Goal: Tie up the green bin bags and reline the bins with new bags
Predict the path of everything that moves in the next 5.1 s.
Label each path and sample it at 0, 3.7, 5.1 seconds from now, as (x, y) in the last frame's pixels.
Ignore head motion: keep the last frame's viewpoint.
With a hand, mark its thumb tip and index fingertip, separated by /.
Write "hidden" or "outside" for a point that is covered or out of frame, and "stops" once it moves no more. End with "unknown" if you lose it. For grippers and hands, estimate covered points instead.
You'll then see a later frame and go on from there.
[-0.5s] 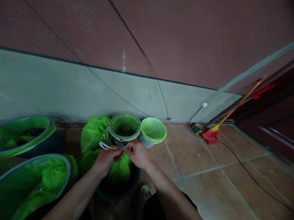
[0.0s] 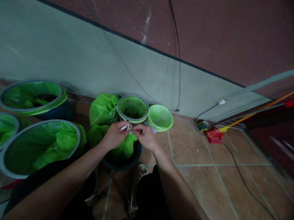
filled green drawstring bin bag: (123, 147) (78, 111) (78, 111)
left hand: (130, 131)/(132, 130) (76, 101)/(73, 92) (94, 110)/(94, 104)

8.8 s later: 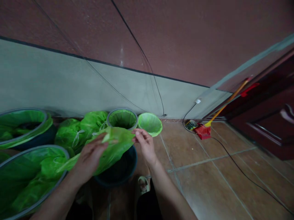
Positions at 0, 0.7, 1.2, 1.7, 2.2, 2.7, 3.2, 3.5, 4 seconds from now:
new empty green bin bag: (110, 149) (115, 147) (118, 153) (114, 155) (115, 158) (118, 144) (117, 145) (117, 150) (122, 149)
left hand: (112, 147)/(118, 152) (115, 148)/(115, 145) (107, 140)/(110, 141) (98, 135)/(100, 130) (108, 137)/(110, 132) (85, 132)/(87, 131) (87, 129)/(85, 128) (105, 134)/(103, 131) (82, 136)/(87, 128)
right hand: (138, 131)/(135, 131) (135, 140)/(130, 139) (144, 136)/(140, 135) (147, 137)/(143, 132) (135, 142)/(129, 134) (153, 137)/(150, 128) unknown

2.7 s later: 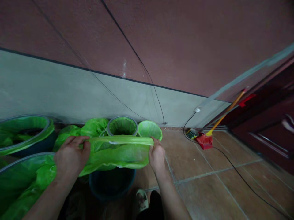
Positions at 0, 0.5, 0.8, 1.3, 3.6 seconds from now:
new empty green bin bag: (117, 153) (116, 154) (116, 160) (121, 158) (115, 150)
left hand: (86, 140)/(88, 139) (88, 138)/(86, 137) (106, 143)/(104, 140) (83, 144)/(89, 136) (101, 155)/(100, 155)

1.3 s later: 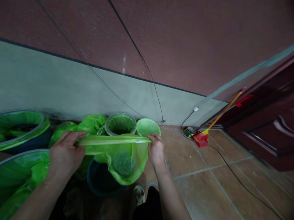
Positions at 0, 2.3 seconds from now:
new empty green bin bag: (120, 156) (114, 147)
left hand: (81, 141)/(87, 133) (100, 152)/(99, 152)
right hand: (152, 144)/(146, 136) (119, 193)/(122, 193)

